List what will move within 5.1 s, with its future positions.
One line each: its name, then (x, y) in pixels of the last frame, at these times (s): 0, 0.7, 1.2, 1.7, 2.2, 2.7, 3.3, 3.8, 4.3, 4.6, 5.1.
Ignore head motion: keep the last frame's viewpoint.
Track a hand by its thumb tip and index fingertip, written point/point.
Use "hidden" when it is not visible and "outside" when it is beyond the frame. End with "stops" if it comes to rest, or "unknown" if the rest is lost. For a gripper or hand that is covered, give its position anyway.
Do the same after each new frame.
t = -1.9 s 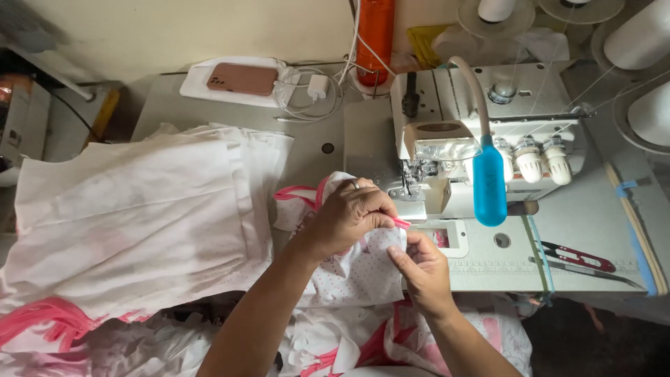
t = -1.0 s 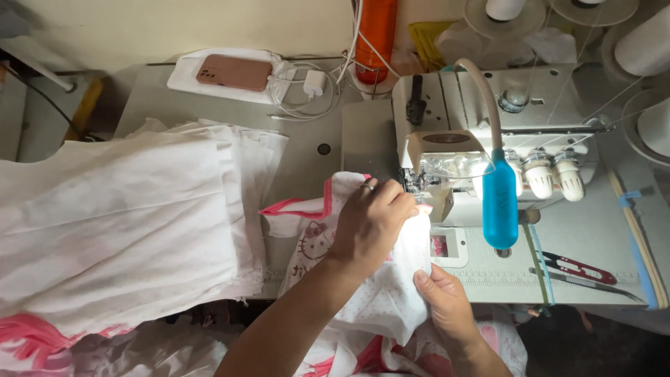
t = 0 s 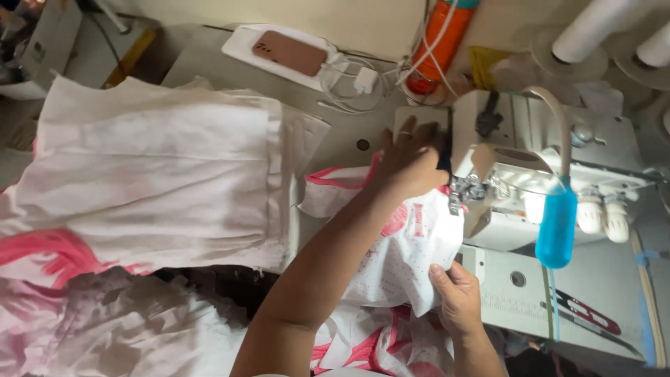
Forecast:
white printed baby shirt with pink trim: (393, 246) (408, 225) (391, 236) (395, 237) (408, 245) (397, 239) (365, 215) (364, 219) (377, 228) (373, 230) (374, 232)
left hand: (441, 174)/(439, 135) (446, 152)/(444, 123) (431, 157)/(434, 153) (427, 174)/(445, 151) (451, 162)/(440, 115) (427, 173)/(450, 168) (423, 211)/(421, 209) (428, 236)/(423, 239) (446, 283)/(432, 268) (406, 289)/(404, 283) (391, 289)/(387, 292)
right hand: (435, 269)/(427, 253) (397, 236)/(395, 239) (431, 265)/(425, 252) (434, 265)/(429, 248) (435, 266)/(435, 248) (436, 264)/(438, 246) (453, 256)/(452, 250) (456, 245)/(453, 247) (506, 276)/(449, 249) (455, 274)/(429, 261) (420, 288)/(427, 285)

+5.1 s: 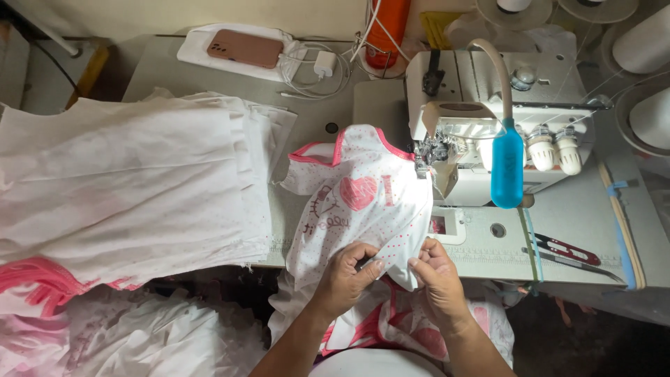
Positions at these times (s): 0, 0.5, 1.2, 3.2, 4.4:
white printed baby shirt with pink trim: (358, 212) (356, 210) (360, 212) (196, 191) hidden
white printed baby top with pink trim: hidden hidden hidden (268, 362) (391, 337)
left hand: (382, 262)/(378, 266) (371, 258)/(365, 259) (416, 288)/(412, 276) outside (399, 296)/(397, 295)
right hand: (411, 257)/(417, 252) (412, 262)/(410, 265) (422, 298)/(417, 289) unknown

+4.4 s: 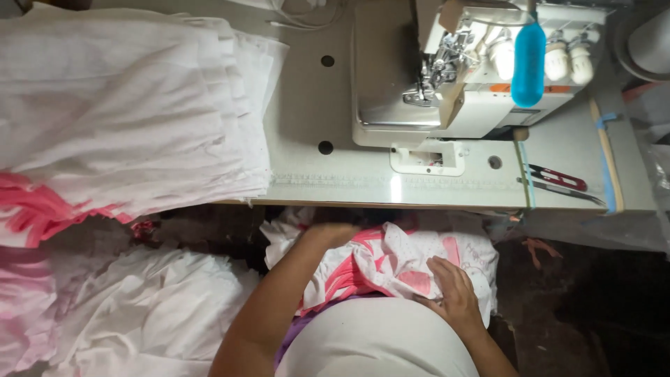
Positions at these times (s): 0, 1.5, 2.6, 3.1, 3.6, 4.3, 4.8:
white printed baby top with pink trim: (398, 262) (372, 232) (332, 150) (328, 154) (351, 140) (346, 141) (378, 122)
left hand: (399, 234)/(394, 236) (314, 147)/(312, 153) (311, 219)/(305, 218) (318, 213)/(312, 212) (390, 192)/(381, 190) (391, 195)/(386, 192) (386, 187)/(380, 191)
right hand: (416, 298)/(430, 263) (411, 235)/(412, 225) (327, 217)/(324, 186) (378, 182)/(380, 180) (397, 199)/(387, 194) (399, 205)/(392, 208) (402, 199)/(395, 197)

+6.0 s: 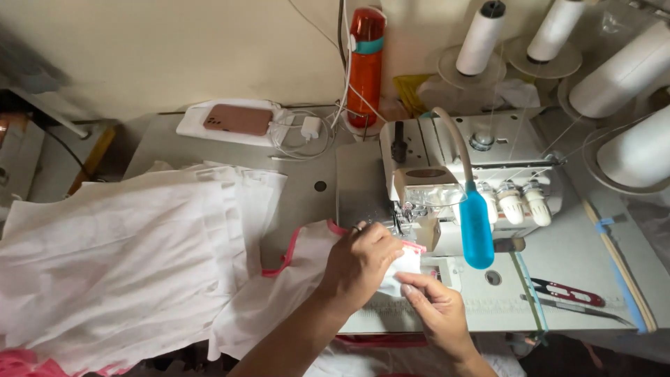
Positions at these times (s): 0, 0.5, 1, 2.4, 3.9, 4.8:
white printed baby top with pink trim: (309, 278) (301, 256) (309, 254) (308, 263) (309, 256) (307, 267)
left hand: (396, 244)/(389, 254) (384, 214)/(383, 213) (368, 196)/(391, 181) (390, 197)/(384, 184) (374, 211)/(374, 210) (380, 244)/(373, 253)
right hand: (407, 288)/(398, 276) (399, 269)/(396, 252) (398, 272)/(399, 254) (403, 271)/(408, 253) (398, 273)/(405, 254) (402, 251)/(394, 242)

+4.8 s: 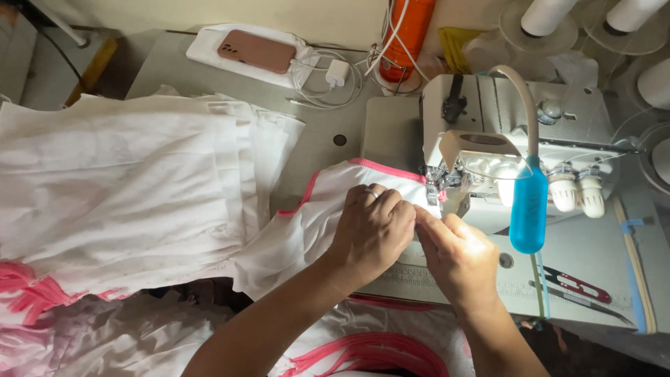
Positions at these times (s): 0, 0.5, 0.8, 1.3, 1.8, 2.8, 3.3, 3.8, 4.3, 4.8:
white printed baby top with pink trim: (325, 225) (326, 223) (321, 219) (340, 290) (421, 313) (388, 310) (380, 340) (387, 308) (363, 269) (381, 271)
left hand: (406, 213)/(398, 222) (415, 217)/(423, 189) (406, 181)/(412, 161) (393, 272)/(392, 272) (450, 301)/(430, 292) (358, 313)/(343, 304) (381, 348)/(376, 345) (365, 207)/(359, 221) (406, 251)/(404, 242) (397, 251)/(392, 239)
right hand: (427, 224)/(422, 213) (462, 237)/(445, 226) (443, 243)/(442, 235) (464, 248)/(459, 239) (475, 292)/(470, 288) (403, 290)/(402, 278) (388, 372)/(396, 341) (427, 294)/(423, 286) (423, 257)/(418, 247) (442, 244)/(442, 238)

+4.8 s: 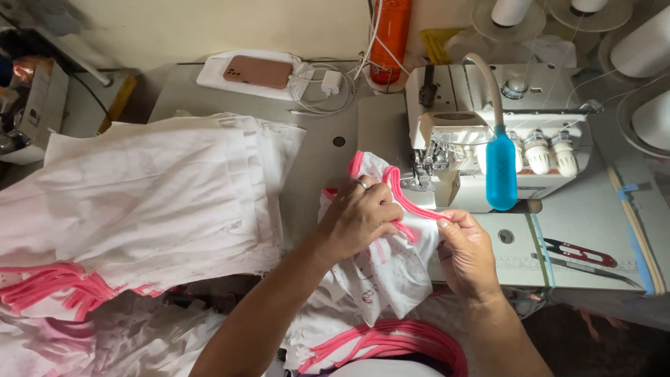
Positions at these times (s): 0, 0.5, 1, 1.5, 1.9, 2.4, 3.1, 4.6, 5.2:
white printed baby top with pink trim: (385, 251) (387, 256) (382, 266) (374, 290) (351, 295) (347, 233) (367, 243) (373, 216) (371, 225)
left hand: (398, 230)/(391, 219) (420, 238)/(413, 231) (421, 243)/(414, 237) (389, 257)/(379, 255) (335, 258)/(329, 266) (392, 190)/(380, 183) (410, 200)/(401, 185) (410, 145)/(397, 103) (407, 156)/(405, 156)
right hand: (440, 221)/(439, 216) (428, 229)/(430, 223) (420, 250)/(420, 242) (419, 270)/(408, 264) (402, 285)/(402, 275) (395, 319)/(399, 319) (412, 240)/(405, 238) (408, 244)/(401, 241) (411, 242)/(406, 236)

